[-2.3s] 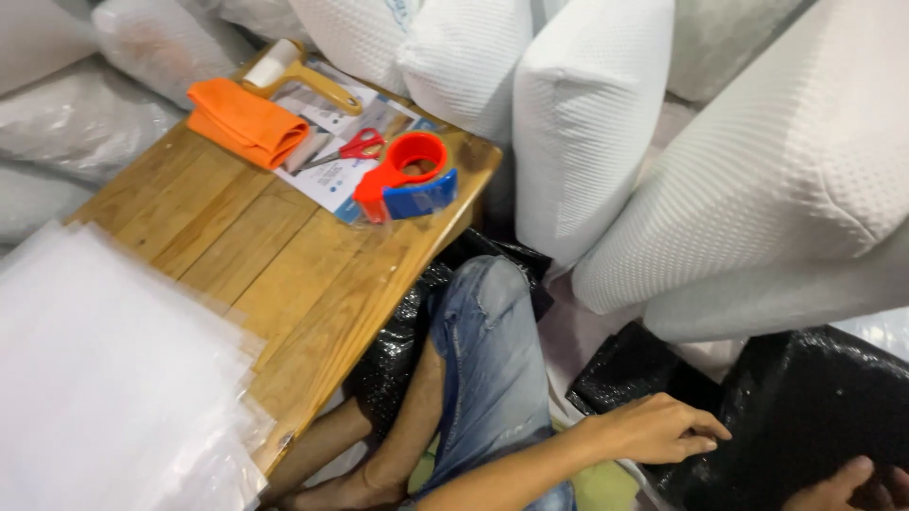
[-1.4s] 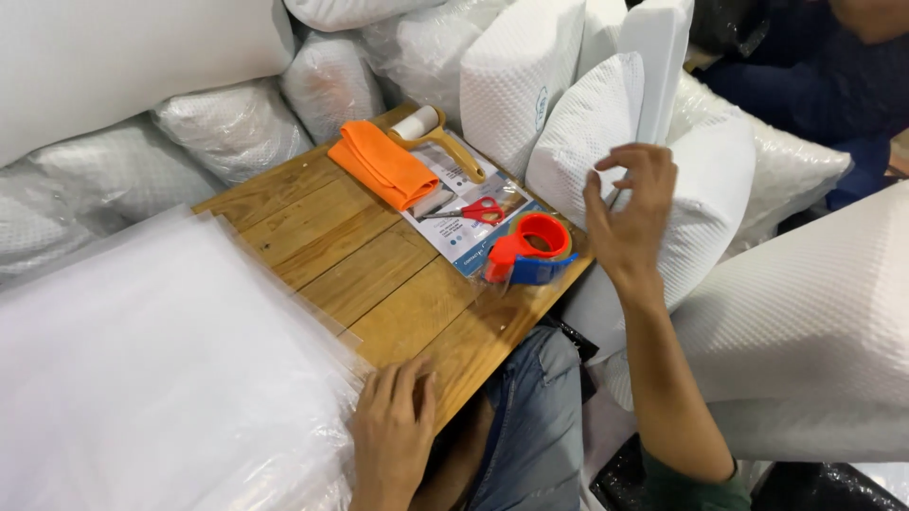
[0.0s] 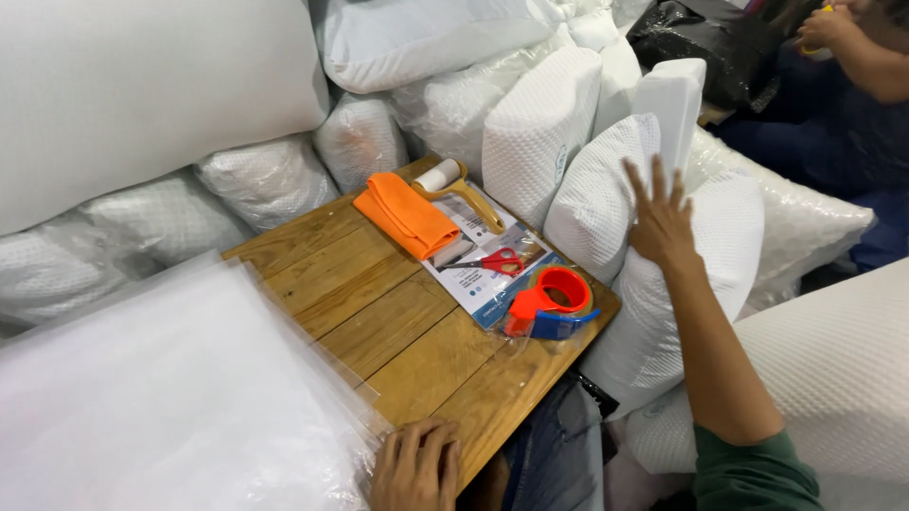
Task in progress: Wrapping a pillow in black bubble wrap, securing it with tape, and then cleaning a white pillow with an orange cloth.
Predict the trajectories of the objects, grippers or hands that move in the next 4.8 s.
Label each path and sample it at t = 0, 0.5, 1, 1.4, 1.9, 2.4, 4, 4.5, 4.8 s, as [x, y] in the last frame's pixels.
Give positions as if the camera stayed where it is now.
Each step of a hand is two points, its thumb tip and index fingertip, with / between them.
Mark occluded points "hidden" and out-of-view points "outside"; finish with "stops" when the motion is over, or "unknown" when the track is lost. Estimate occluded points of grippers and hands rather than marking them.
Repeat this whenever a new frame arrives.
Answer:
right hand: [654, 229]/[628, 158] [638, 230]/[606, 177] [637, 230]/[609, 178] [634, 231]/[610, 178] [590, 172]/[565, 144] [490, 167]/[521, 127] [532, 146]/[562, 123] [543, 117]/[563, 108] [545, 105]/[566, 97]

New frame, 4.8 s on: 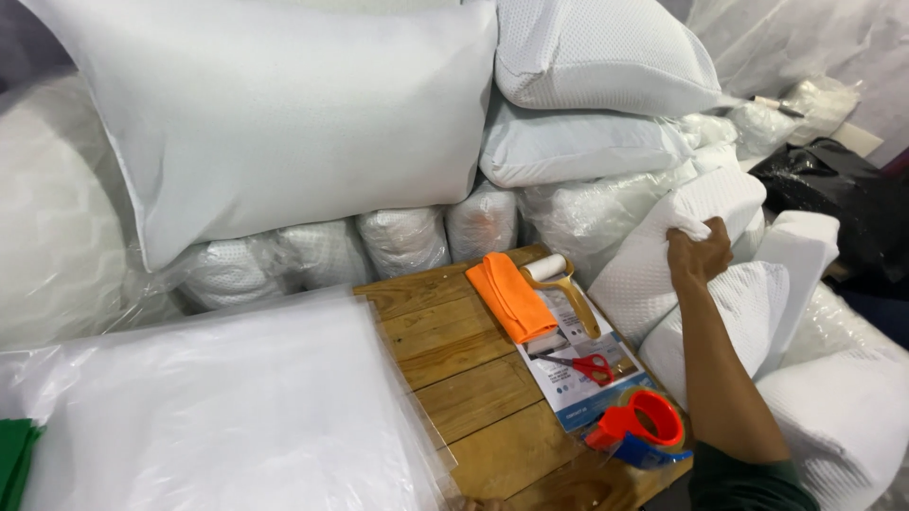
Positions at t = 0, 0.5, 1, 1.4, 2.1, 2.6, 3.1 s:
white dimpled pillow: [731, 324] [731, 324] [731, 324] [731, 339] [646, 253] [588, 194] [306, 502]
right hand: [670, 234]/[694, 232] [680, 266]/[729, 231] [657, 331]/[722, 305] [703, 336]/[727, 321] unknown

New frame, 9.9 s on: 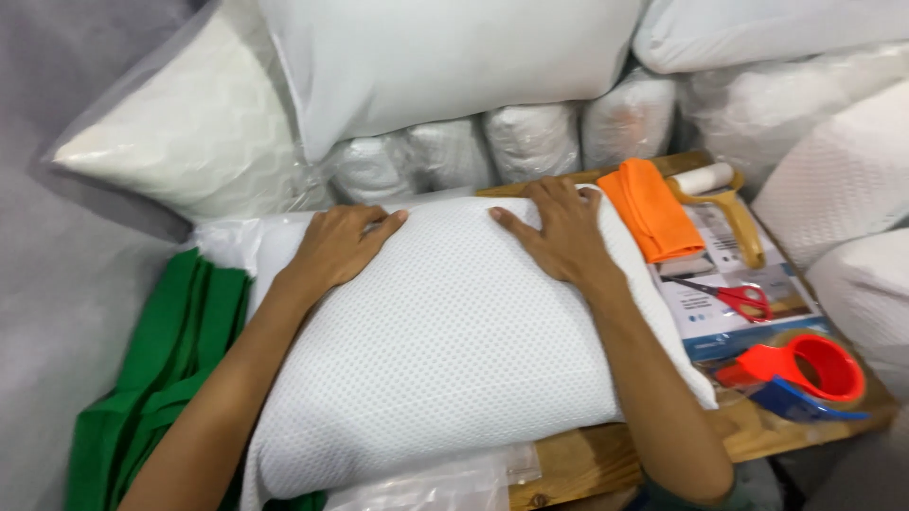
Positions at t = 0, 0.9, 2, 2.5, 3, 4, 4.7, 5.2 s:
white dimpled pillow: [454, 341] [456, 337] [476, 324] stops
orange cloth: [650, 210] [650, 210] [639, 94] [302, 262] [567, 184] [675, 232] [401, 363] [423, 306]
left hand: [406, 212]/[387, 230] [410, 189]/[385, 215] [273, 298]/[274, 258] [292, 306]/[248, 258] [289, 302]/[253, 263] [298, 299]/[294, 260] [310, 299]/[292, 260] [310, 298]/[293, 260]
right hand: [494, 215]/[519, 204] [557, 191]/[552, 190] [671, 122]/[675, 94] [346, 257]/[317, 268] [609, 187]/[589, 174] [701, 215]/[677, 215] [390, 371]/[406, 369] [435, 336]/[397, 294]

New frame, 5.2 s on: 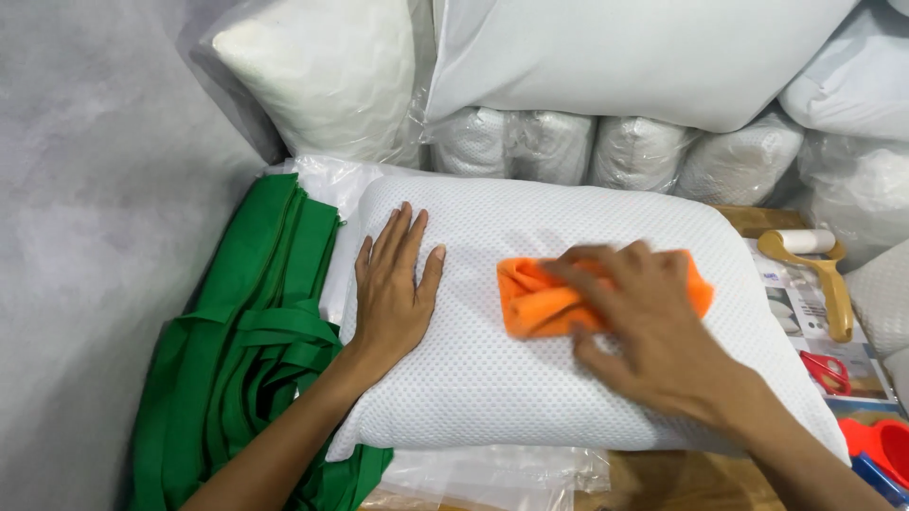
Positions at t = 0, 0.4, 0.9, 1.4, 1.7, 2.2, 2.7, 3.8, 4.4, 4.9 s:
white dimpled pillow: [561, 319] [561, 319] [561, 319] [561, 319] [561, 319] [561, 319] [561, 319] [561, 319] [542, 327] [529, 312]
orange cloth: [589, 294] [659, 454] [592, 268] [602, 264] [609, 267] [610, 283] [505, 316] [725, 410] [726, 206] [785, 380]
left hand: [437, 255]/[424, 211] [438, 253]/[424, 211] [487, 296]/[491, 283] [562, 340]/[554, 331] [598, 412]/[583, 413] [450, 301]/[444, 280] [422, 318]/[403, 260] [429, 315]/[411, 261] [669, 223]/[674, 202] [699, 201]/[654, 185]
right hand: [586, 326]/[551, 274] [638, 454]/[625, 475] [606, 267]/[582, 246] [626, 260]/[617, 247] [631, 264]/[623, 249] [646, 304]/[621, 274] [536, 355]/[494, 342] [746, 448]/[702, 427] [754, 249]/[735, 214] [832, 440]/[779, 394]

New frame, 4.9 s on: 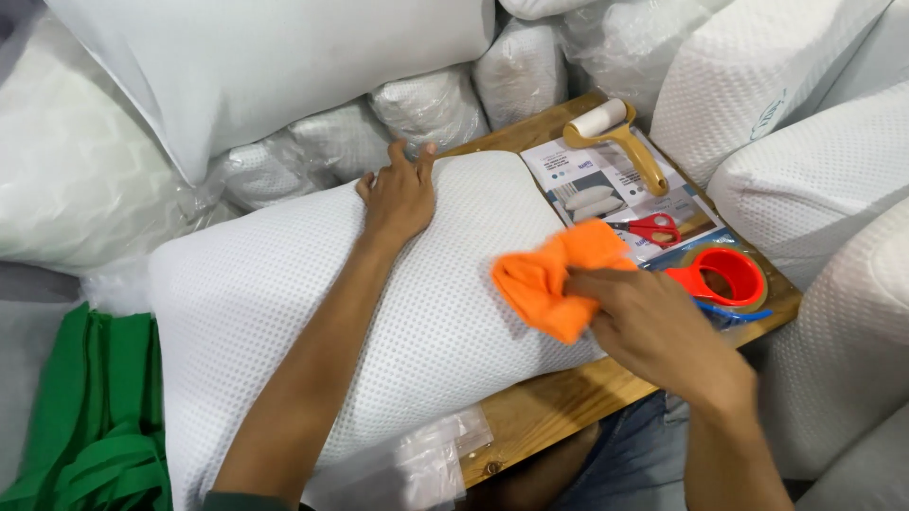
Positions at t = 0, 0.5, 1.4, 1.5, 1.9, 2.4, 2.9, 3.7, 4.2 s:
white dimpled pillow: [376, 312] [373, 317] [369, 319] [367, 319] [426, 318] [385, 276] [385, 326] stops
orange cloth: [560, 278] [489, 172] [580, 257] [571, 257] [630, 370] [420, 506] [547, 194] [514, 436] [425, 130]
left hand: [431, 146]/[408, 146] [438, 161]/[419, 168] [173, 283]/[148, 357] [168, 303]/[141, 383] [218, 229]/[202, 272] [292, 104]/[311, 109] [385, 157]/[360, 130] [373, 165]/[364, 145] [376, 166]/[365, 144]
right hand: [610, 315]/[564, 291] [539, 200]/[517, 184] [567, 241]/[570, 243] [558, 241]/[561, 250] [617, 341]/[623, 314] [422, 473]/[422, 440] [550, 187]/[578, 142] [538, 480]/[509, 458] [461, 158]/[435, 137]

